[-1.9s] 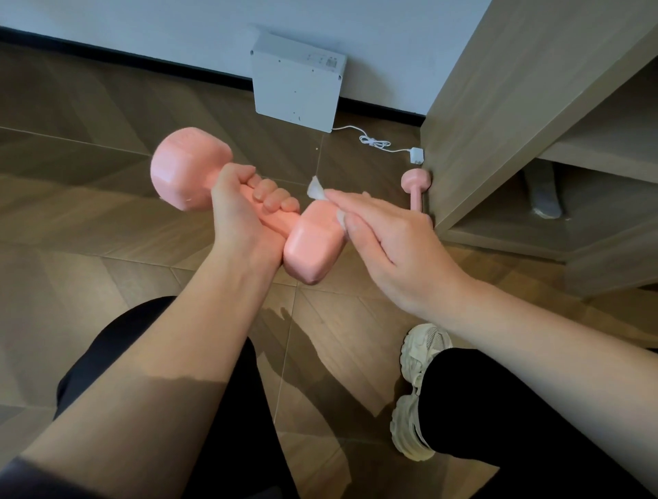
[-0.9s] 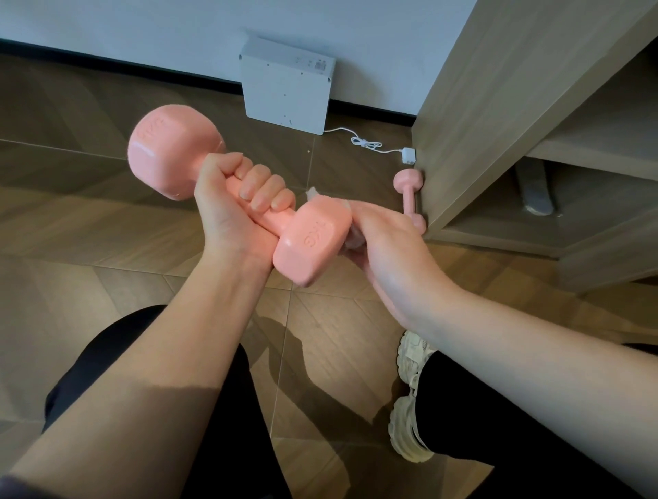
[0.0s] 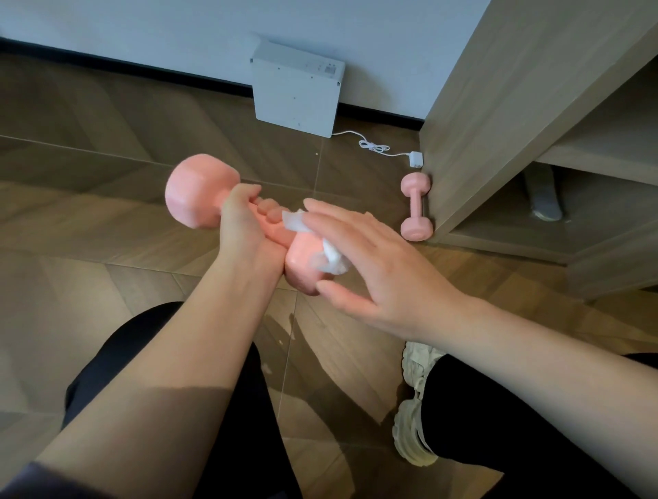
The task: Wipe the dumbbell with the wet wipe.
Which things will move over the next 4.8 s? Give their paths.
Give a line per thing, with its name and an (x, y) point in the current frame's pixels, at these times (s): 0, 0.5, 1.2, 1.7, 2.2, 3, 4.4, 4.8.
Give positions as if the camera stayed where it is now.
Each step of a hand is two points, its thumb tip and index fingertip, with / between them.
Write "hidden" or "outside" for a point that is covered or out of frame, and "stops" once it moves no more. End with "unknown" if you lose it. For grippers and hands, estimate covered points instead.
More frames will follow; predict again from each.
pink dumbbell: (257, 225) (265, 215) (268, 209) (289, 223) (284, 224) (283, 208) (276, 215) (278, 219)
white wet wipe: (325, 250) (316, 218) (330, 232) (323, 263) (317, 264) (328, 248) (323, 248) (312, 266)
left hand: (265, 186)/(252, 205) (277, 181)/(260, 199) (286, 177)/(270, 192) (316, 198)/(299, 205) (309, 200)/(294, 205) (301, 152)/(288, 179) (289, 152)/(280, 181) (304, 179)/(286, 199)
right hand: (314, 273)/(306, 213) (354, 250)/(324, 210) (347, 235)/(321, 228) (329, 261)/(310, 276) (326, 275)/(306, 261) (330, 316)/(323, 258) (321, 322)/(319, 260) (324, 295)/(312, 264)

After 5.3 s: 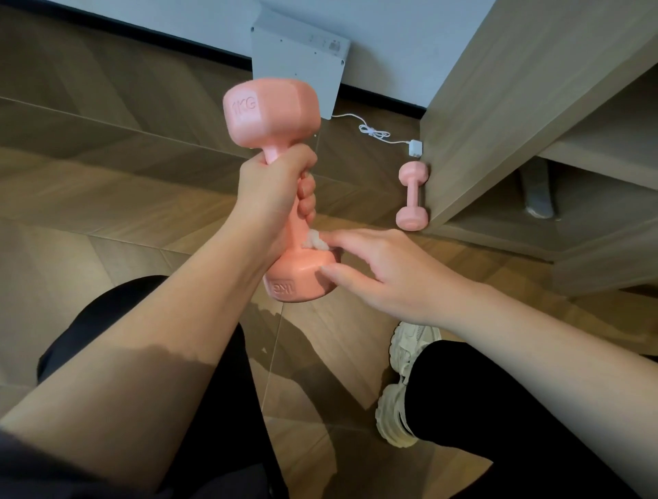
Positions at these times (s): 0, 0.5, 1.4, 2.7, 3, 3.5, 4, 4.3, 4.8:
white wet wipe: (318, 241) (314, 246) (315, 252) (314, 236) (319, 227) (319, 234) (319, 239) (318, 235) (325, 228)
left hand: (314, 165)/(300, 174) (311, 167)/(303, 173) (308, 159)/(289, 176) (302, 155)/(293, 168) (300, 149)/(303, 167) (329, 153)/(303, 181) (331, 148)/(309, 181) (327, 141)/(307, 170) (308, 140)/(299, 158)
right hand: (321, 261)/(314, 244) (309, 314)/(313, 255) (320, 282)/(309, 254) (320, 302)/(315, 244) (309, 291)/(318, 242) (311, 313)/(310, 267) (319, 304)/(321, 259) (327, 291)/(320, 248) (327, 286)/(322, 235)

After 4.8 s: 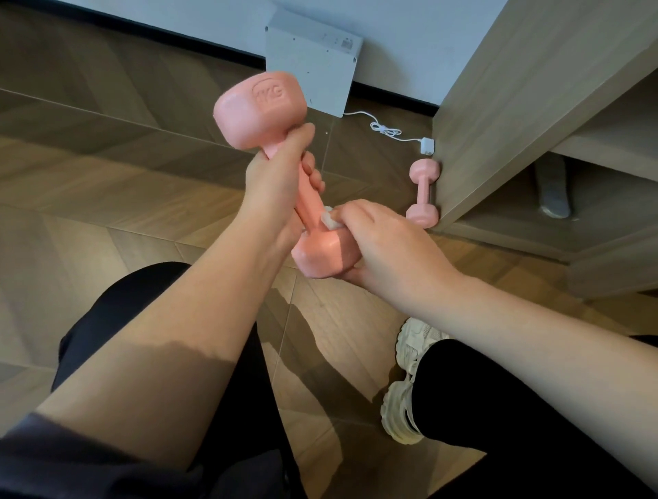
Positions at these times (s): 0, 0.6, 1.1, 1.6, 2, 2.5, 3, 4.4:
pink dumbbell: (297, 183) (311, 191) (293, 184) (292, 180) (282, 180) (269, 185) (283, 183) (274, 184)
white wet wipe: (330, 218) (332, 231) (320, 228) (322, 221) (322, 224) (293, 231) (315, 221) (302, 222)
left hand: (314, 131)/(305, 149) (352, 150)/(326, 174) (322, 136)/(305, 155) (314, 134)/(306, 149) (308, 124)/(285, 153) (286, 134)/(278, 154) (304, 132)/(290, 149) (288, 125)/(281, 147)
right hand: (332, 275)/(327, 225) (325, 293)/(335, 253) (321, 272)/(325, 243) (317, 280)/(320, 233) (330, 281)/(323, 234) (299, 259)/(293, 239) (300, 307)/(317, 234) (306, 256)/(310, 233)

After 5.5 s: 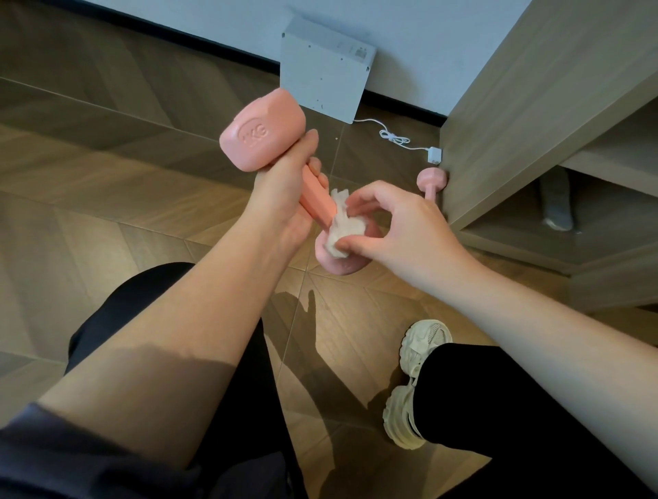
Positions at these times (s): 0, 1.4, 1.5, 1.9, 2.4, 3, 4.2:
pink dumbbell: (307, 189) (343, 195) (342, 198) (335, 204) (347, 204) (355, 220) (348, 226)
white wet wipe: (342, 226) (350, 238) (345, 242) (340, 244) (333, 236) (339, 250) (345, 264)
left hand: (321, 137)/(314, 148) (289, 91)/(342, 117) (291, 83)/(336, 109) (322, 90)/(322, 112) (349, 97)/(341, 122) (349, 145)/(327, 141) (351, 141)/(346, 138)
right hand: (336, 242)/(344, 210) (347, 239)/(349, 231) (345, 244)/(346, 239) (340, 255)/(337, 239) (323, 253)/(335, 259) (334, 265)/(340, 273) (342, 274)/(330, 271)

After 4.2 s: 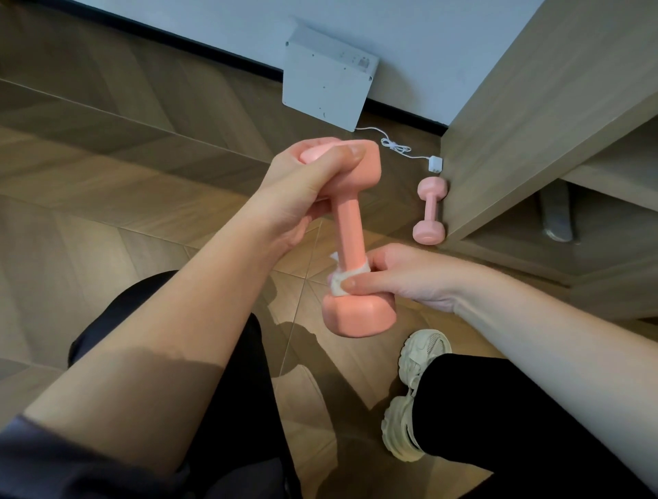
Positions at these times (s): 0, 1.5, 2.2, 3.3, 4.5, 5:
pink dumbbell: (351, 239) (379, 271) (370, 264) (344, 274) (327, 266) (316, 225)
white wet wipe: (347, 277) (362, 254) (354, 238) (405, 207) (450, 203) (353, 238)
left hand: (356, 157)/(350, 152) (383, 191)/(386, 192) (369, 178)/(369, 187) (358, 170)/(353, 189) (360, 182)/(365, 176) (303, 126)/(309, 143)
right hand: (344, 287)/(332, 283) (345, 243)/(345, 250) (347, 232)/(343, 251) (407, 200)/(405, 196) (433, 147)/(437, 174) (354, 247)/(357, 256)

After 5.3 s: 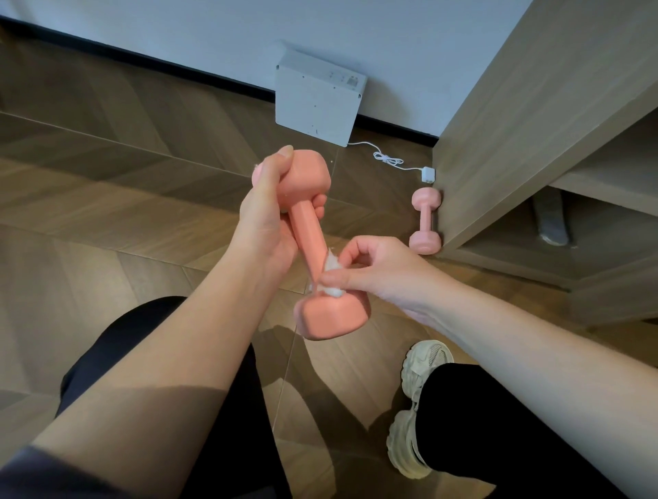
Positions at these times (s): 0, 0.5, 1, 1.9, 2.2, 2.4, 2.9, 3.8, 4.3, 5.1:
pink dumbbell: (313, 245) (309, 241) (315, 246) (325, 258) (318, 250) (323, 251) (338, 254) (363, 271) (378, 269) (383, 275)
white wet wipe: (332, 275) (335, 267) (316, 282) (315, 296) (317, 287) (321, 286) (330, 287) (375, 291) (385, 284) (387, 287)
left hand: (296, 152)/(299, 165) (295, 150)/(295, 163) (306, 154)/(302, 166) (331, 168)/(312, 177) (316, 159)/(280, 176) (320, 161)/(291, 178) (331, 184)/(324, 183) (351, 242)/(325, 257) (349, 280)/(340, 236) (365, 287)/(350, 257)
right hand: (314, 282)/(335, 273) (364, 265)/(339, 276) (311, 277)/(343, 292) (308, 293)/(328, 268) (308, 294)/(333, 301) (322, 294)/(336, 302) (329, 294)/(330, 301) (375, 288)/(388, 287) (391, 283)/(408, 284) (389, 285)/(403, 284)

